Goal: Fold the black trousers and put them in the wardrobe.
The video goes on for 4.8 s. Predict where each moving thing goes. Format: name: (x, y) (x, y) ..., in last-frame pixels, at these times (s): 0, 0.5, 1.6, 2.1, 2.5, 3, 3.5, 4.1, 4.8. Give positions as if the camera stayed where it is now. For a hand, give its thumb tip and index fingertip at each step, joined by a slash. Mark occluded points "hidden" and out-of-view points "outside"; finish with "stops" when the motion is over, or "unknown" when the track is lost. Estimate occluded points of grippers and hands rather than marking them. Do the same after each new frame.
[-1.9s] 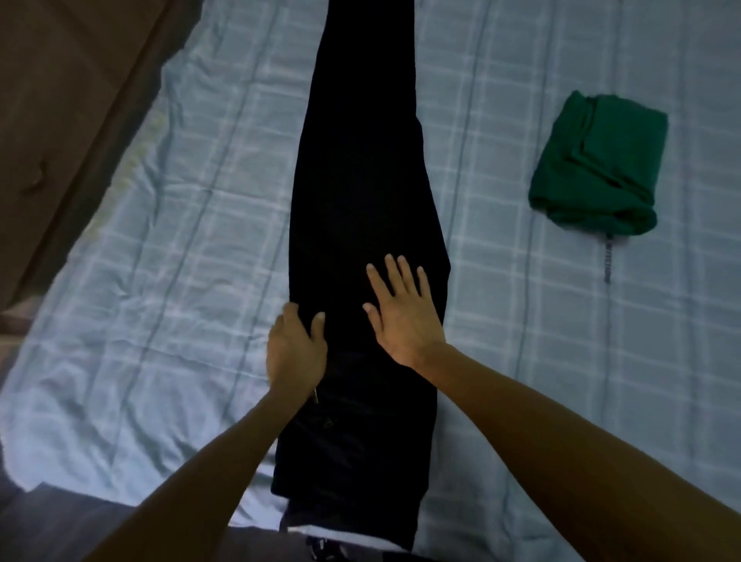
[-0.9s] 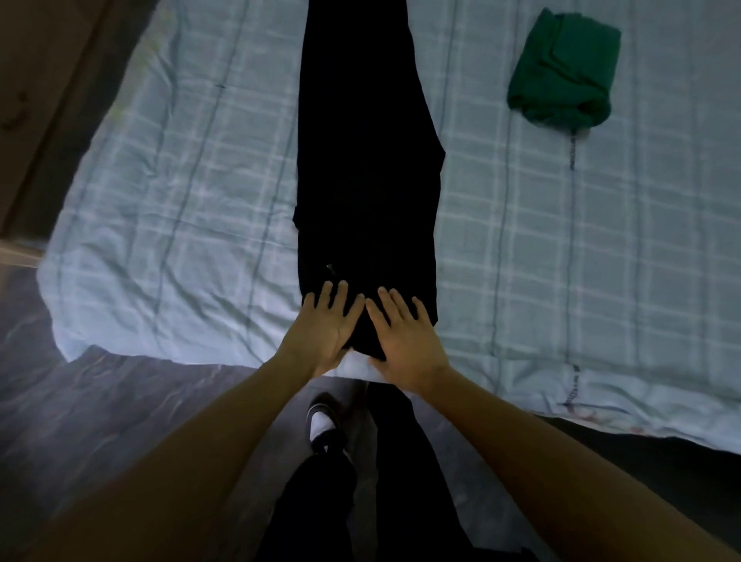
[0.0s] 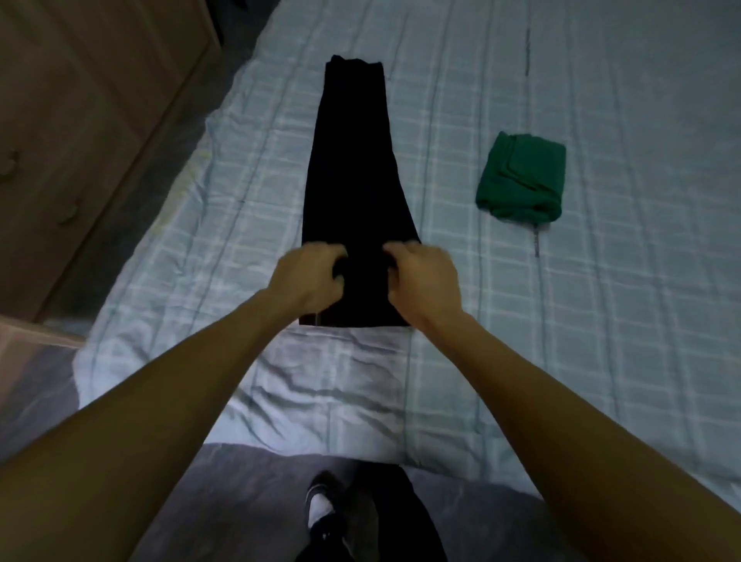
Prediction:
black trousers: (357, 214) (359, 202) (359, 199) (356, 207) (367, 257) (360, 208) (354, 209) (349, 199) outside
left hand: (339, 276)/(344, 260) (351, 321)/(345, 281) (326, 176)/(326, 161) (342, 271)/(340, 235) (359, 294)/(355, 295) (349, 201)/(342, 187) (366, 256)/(353, 209) (325, 218)/(335, 190) outside
right hand: (397, 271)/(387, 251) (378, 311)/(369, 272) (397, 207)/(389, 180) (370, 261)/(366, 227) (388, 285)/(390, 284) (388, 203)/(379, 177) (366, 246)/(364, 198) (373, 211)/(363, 183) outside

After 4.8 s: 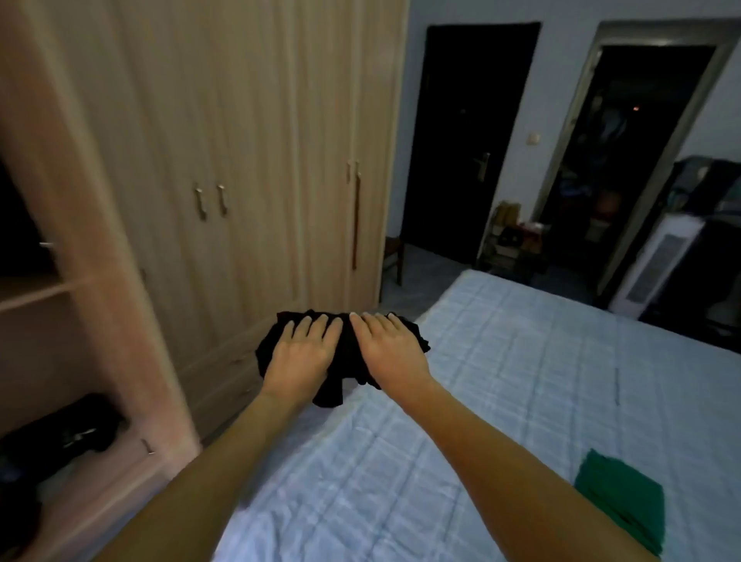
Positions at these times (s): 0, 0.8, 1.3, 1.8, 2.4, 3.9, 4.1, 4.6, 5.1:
black trousers: (345, 348) outside outside outside outside outside outside outside hidden
left hand: (306, 376)/(323, 333) outside outside outside outside outside outside outside outside
right hand: (367, 359)/(361, 322) outside outside outside outside outside outside outside outside

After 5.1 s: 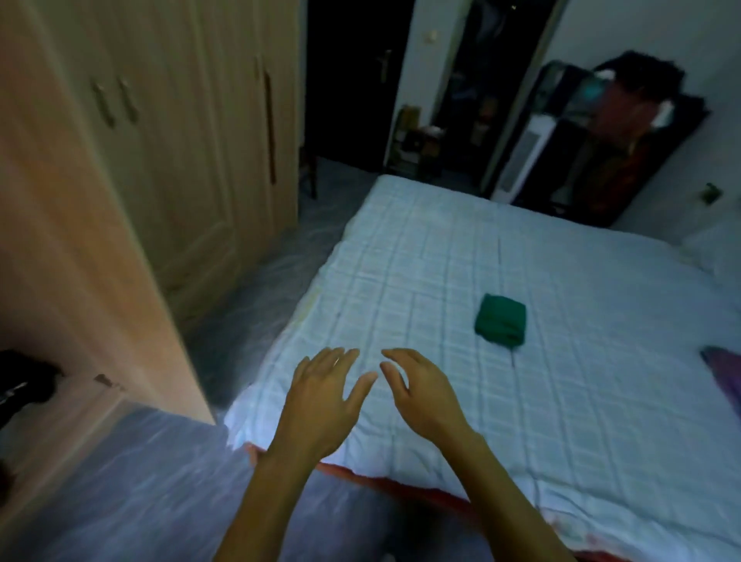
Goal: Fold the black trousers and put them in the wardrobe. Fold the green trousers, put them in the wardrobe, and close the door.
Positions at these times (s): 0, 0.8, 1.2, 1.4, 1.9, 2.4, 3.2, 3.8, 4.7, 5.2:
green trousers: (500, 320) (500, 320) (500, 320) (500, 320) (500, 320) (504, 320) (537, 279) (575, 284) (583, 270) (577, 249)
left hand: (369, 378)/(356, 346) (616, 369)/(593, 352) (579, 335)/(561, 327) (556, 325)/(541, 319) (525, 323)/(515, 322) (505, 332)/(504, 334) (526, 247)/(523, 254) (591, 251)/(590, 259) (609, 188)/(607, 194) (589, 187)/(578, 180)
right hand: (383, 363)/(382, 353) (620, 372)/(609, 361) (593, 345)/(586, 340) (566, 332)/(561, 330) (526, 330)/(521, 330) (514, 344)/(512, 340) (567, 272)/(578, 257) (597, 232)/(601, 235) (637, 230)/(626, 229) (644, 208)/(644, 206)

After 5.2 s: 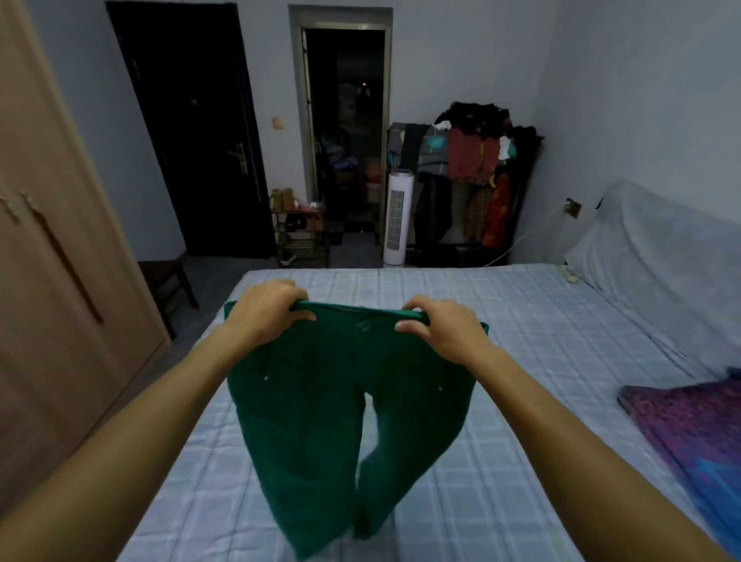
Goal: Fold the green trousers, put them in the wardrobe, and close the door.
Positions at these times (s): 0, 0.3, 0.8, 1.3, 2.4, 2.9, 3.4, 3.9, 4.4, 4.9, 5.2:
green trousers: (353, 388) (364, 390) (394, 364) (396, 401) (398, 385) (401, 295) (411, 525) outside outside outside outside
left hand: (316, 311)/(304, 301) (293, 297)/(292, 293) (350, 349)/(357, 343) (399, 325)/(402, 314) (327, 313)/(312, 307) (320, 228)/(324, 220) outside outside outside outside outside
right hand: (398, 321)/(407, 311) (423, 301)/(426, 294) (447, 258)/(438, 255) (394, 303)/(413, 261) (447, 287)/(435, 281) (479, 225)/(462, 206) outside/(460, 549) outside outside outside outside

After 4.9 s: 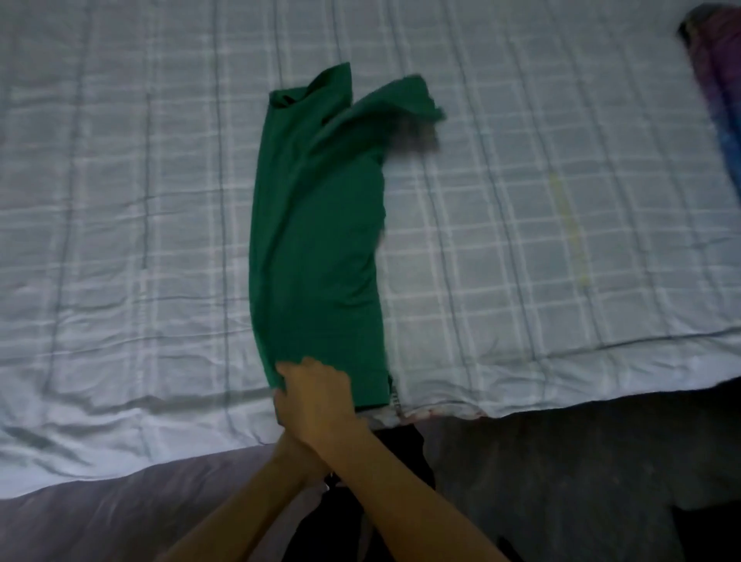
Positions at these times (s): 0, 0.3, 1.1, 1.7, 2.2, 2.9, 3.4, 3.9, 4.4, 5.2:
green trousers: (322, 249) (306, 258) (312, 222) (314, 198) (313, 218) (315, 236) (318, 241) (319, 259) (319, 259) (315, 241)
left hand: (241, 405)/(240, 379) (325, 450)/(336, 440) (268, 149)/(268, 139) (260, 46)/(263, 55) (261, 58)/(255, 51) (293, 74)/(305, 73) (245, 54)/(250, 59) (250, 85)/(242, 67) (315, 326)/(309, 301) (289, 385)/(293, 375)
right hand: (280, 384)/(283, 367) (309, 370)/(312, 364) (339, 160)/(333, 157) (297, 87)/(323, 69) (322, 78)/(334, 70) (358, 48)/(351, 46) (299, 95)/(311, 72) (318, 81)/(322, 71) (323, 282)/(320, 271) (343, 407)/(333, 371)

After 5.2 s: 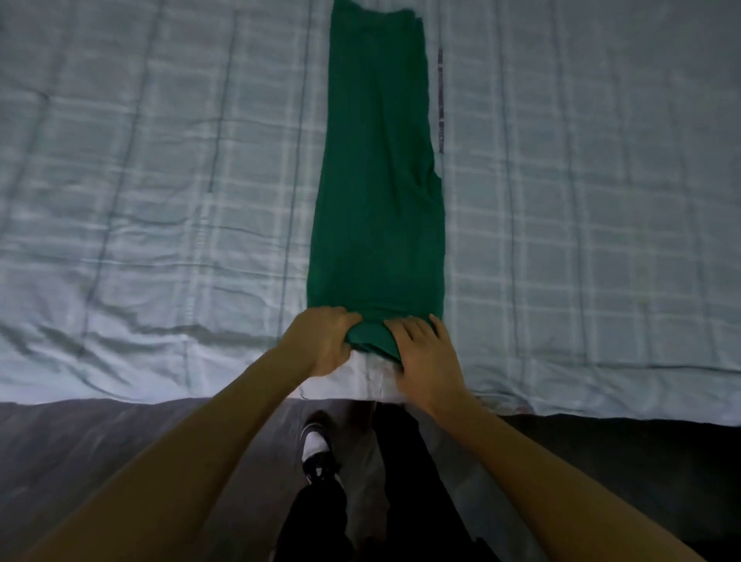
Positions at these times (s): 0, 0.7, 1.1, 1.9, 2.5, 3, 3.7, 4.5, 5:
green trousers: (376, 203) (386, 157) (385, 152) (378, 162) (380, 152) (302, 123) hidden hidden hidden
left hand: (350, 339)/(353, 330) (349, 264)/(350, 219) (353, 243)/(355, 239) (360, 243)/(361, 194) (348, 228)/(363, 183) (265, 195)/(282, 122) unknown
right hand: (398, 372)/(391, 335) (399, 252)/(397, 208) (411, 255)/(393, 233) (388, 233)/(388, 180) (397, 218)/(386, 167) (354, 174)/(321, 108) unknown

